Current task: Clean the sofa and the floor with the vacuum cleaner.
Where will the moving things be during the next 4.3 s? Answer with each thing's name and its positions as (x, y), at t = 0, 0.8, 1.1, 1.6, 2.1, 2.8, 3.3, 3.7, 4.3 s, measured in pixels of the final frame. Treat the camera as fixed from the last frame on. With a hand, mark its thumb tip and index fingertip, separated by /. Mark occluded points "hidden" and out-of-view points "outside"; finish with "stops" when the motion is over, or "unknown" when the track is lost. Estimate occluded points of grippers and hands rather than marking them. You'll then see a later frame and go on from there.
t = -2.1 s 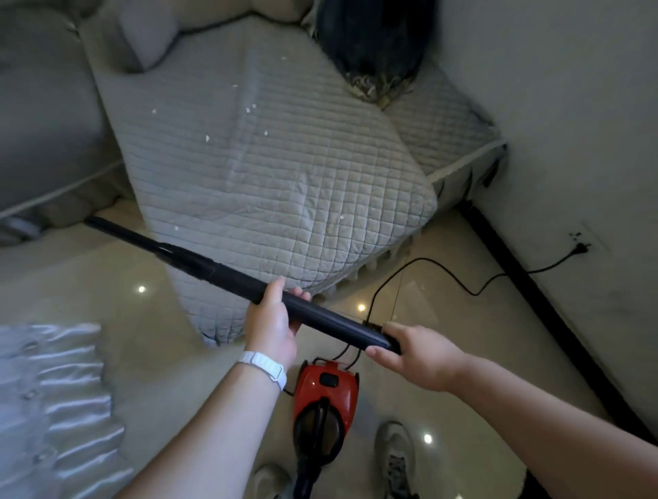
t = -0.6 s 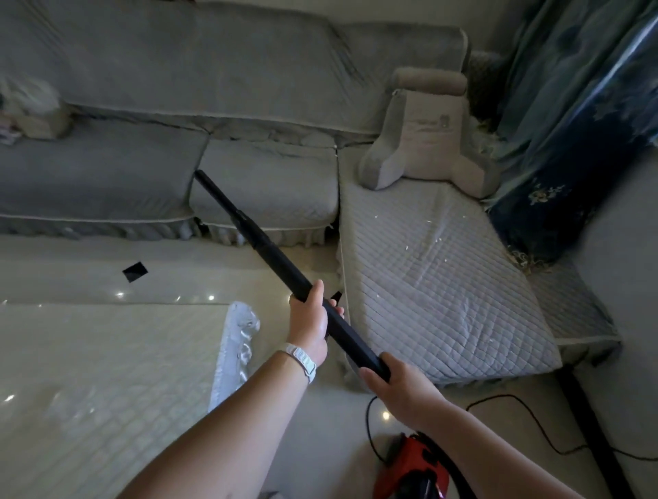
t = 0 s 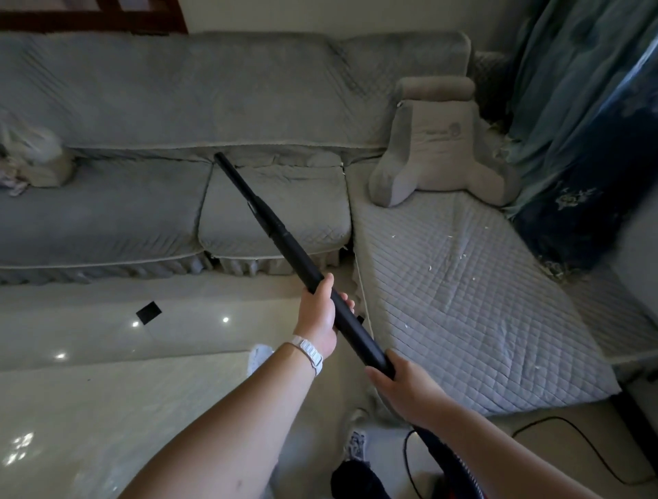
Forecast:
black vacuum cleaner wand with crevice nozzle: (305, 270) (327, 156) (306, 135) (294, 109) (318, 100) (343, 127) (345, 165) (352, 179) (357, 187)
left hand: (334, 277)/(334, 286) (336, 160)/(339, 173) (317, 144)/(312, 150) (305, 117)/(301, 120) (329, 112)/(324, 113) (350, 132)/(343, 132) (350, 169)/(340, 164) (356, 183)/(350, 180) (361, 192)/(356, 193)
right hand: (363, 369)/(374, 373) (344, 215)/(347, 223) (318, 182)/(323, 187) (304, 149)/(310, 150) (327, 137)/(331, 139) (349, 151)/(352, 155) (348, 181)/(351, 184) (355, 194)/(357, 196) (359, 202)/(361, 204)

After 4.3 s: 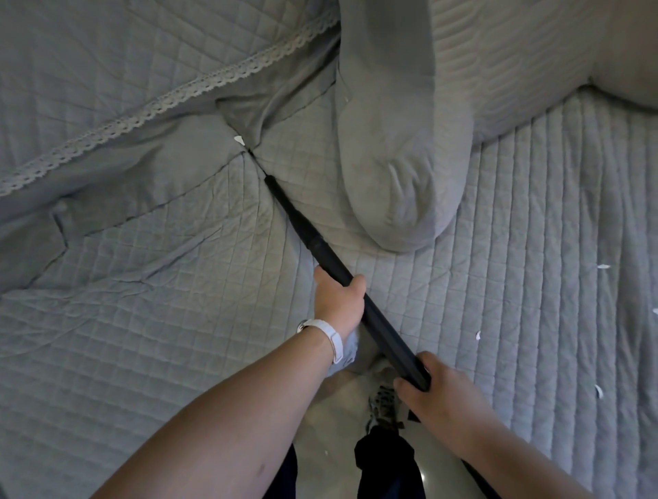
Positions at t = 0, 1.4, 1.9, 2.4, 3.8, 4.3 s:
black vacuum cleaner wand with crevice nozzle: (342, 276) (288, 234) (196, 275) (50, 425) outside outside
left hand: (357, 275)/(341, 271) (304, 231)/(291, 225) (219, 268)/(212, 270) (78, 396)/(70, 403) outside outside
right hand: (397, 379)/(406, 381) (339, 324)/(347, 325) (273, 362)/(286, 362) (169, 477)/(186, 460) outside outside

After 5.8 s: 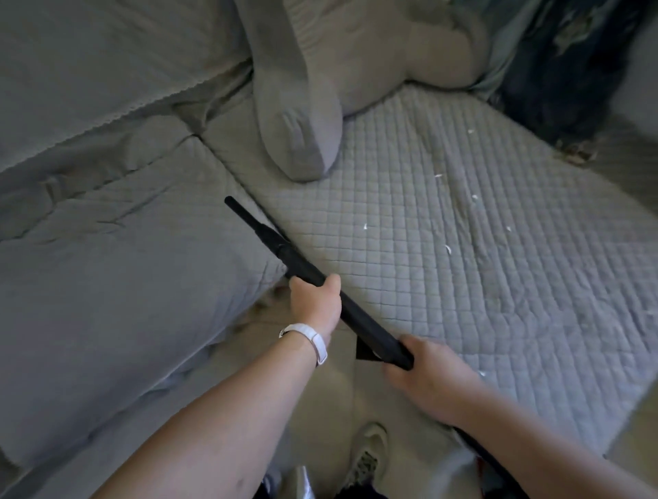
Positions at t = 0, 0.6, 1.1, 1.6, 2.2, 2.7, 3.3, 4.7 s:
black vacuum cleaner wand with crevice nozzle: (313, 278) (451, 321) (443, 322) (435, 315) (490, 352) (515, 377) (513, 361) (566, 336)
left hand: (330, 276)/(318, 280) (461, 324)/(442, 325) (458, 325)/(435, 324) (451, 320)/(430, 319) (500, 358)/(476, 351) (541, 390)/(498, 379) (520, 371)/(493, 361) (571, 345)/(546, 336)
right hand: (385, 364)/(388, 360) (517, 429)/(526, 431) (495, 420)/(506, 424) (480, 412)/(491, 419) (530, 468)/(540, 472) outside/(553, 498) (543, 475)/(556, 490) (585, 429)/(591, 440)

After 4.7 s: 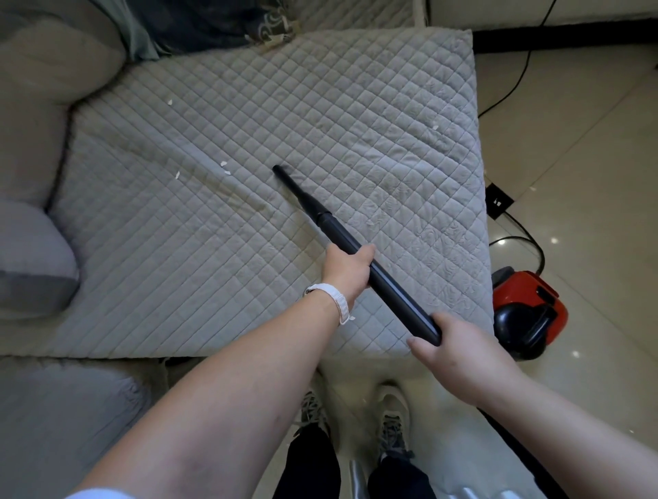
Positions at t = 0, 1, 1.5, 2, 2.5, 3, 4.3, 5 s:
black vacuum cleaner wand with crevice nozzle: (352, 248) (288, 250) (286, 243) (272, 232) (228, 235) (223, 228) (216, 139) (242, 138)
left hand: (370, 245)/(355, 250) (310, 243)/(298, 251) (310, 238)/(298, 245) (296, 227)/(285, 234) (253, 227)/(248, 236) (248, 222)/(242, 230) (237, 139)/(232, 151) (262, 141)/(257, 151)
right hand: (407, 334)/(423, 335) (340, 330)/(358, 331) (336, 325)/(351, 327) (317, 310)/(332, 310) (279, 301)/(294, 301) (270, 295)/(286, 297) (257, 189)/(271, 194) (285, 190)/(298, 193)

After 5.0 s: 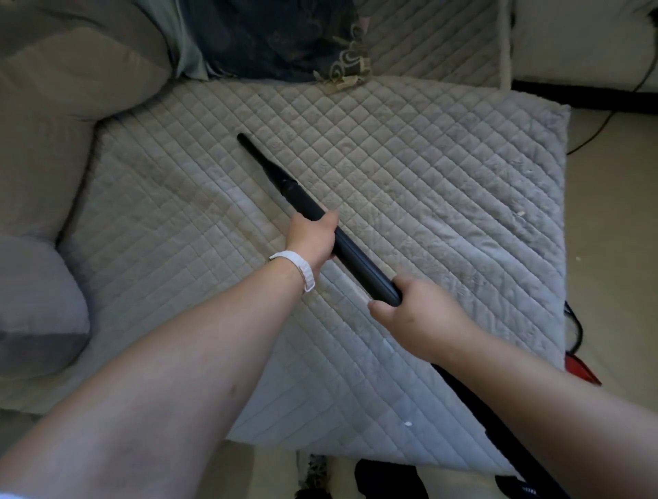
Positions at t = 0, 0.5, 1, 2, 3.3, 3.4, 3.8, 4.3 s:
black vacuum cleaner wand with crevice nozzle: (316, 215) (368, 267) (473, 349) (653, 410) outside outside outside outside
left hand: (333, 213)/(320, 216) (394, 263)/(371, 258) (491, 346)/(468, 343) (653, 405)/(618, 393) outside outside outside outside
right hand: (372, 300)/(385, 303) (417, 396)/(430, 397) outside outside outside outside outside outside

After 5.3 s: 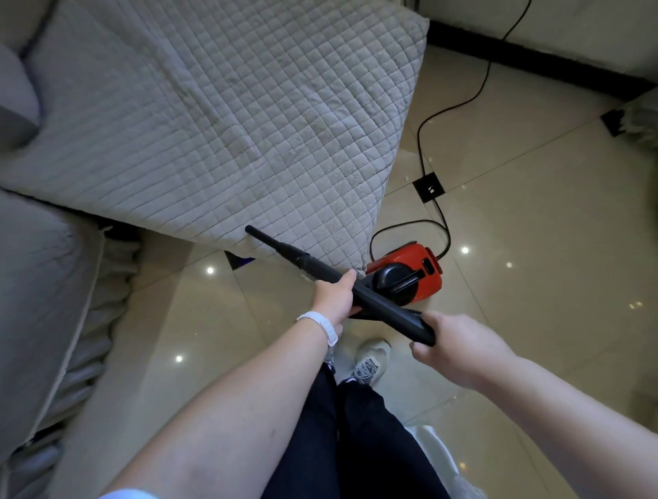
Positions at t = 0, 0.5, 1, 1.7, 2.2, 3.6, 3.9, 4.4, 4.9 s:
black vacuum cleaner wand with crevice nozzle: (336, 280) (343, 261) (369, 298) (333, 339) (324, 336) (298, 340) (276, 330) (256, 329) (256, 326)
left hand: (353, 273)/(338, 280) (358, 252)/(347, 264) (374, 281)/(366, 295) (339, 328)/(339, 334) (330, 328)/(328, 332) (303, 332)/(303, 335) (281, 321)/(282, 324) (262, 320)/(266, 323) (263, 317)/(266, 320)
right hand: (413, 342)/(420, 335) (434, 322)/(443, 319) (466, 320)/(468, 313) (396, 355)/(404, 350) (375, 350)/(380, 347) (344, 350)/(350, 347) (321, 337)/(327, 335) (292, 338)/(299, 334) (290, 338)/(297, 333)

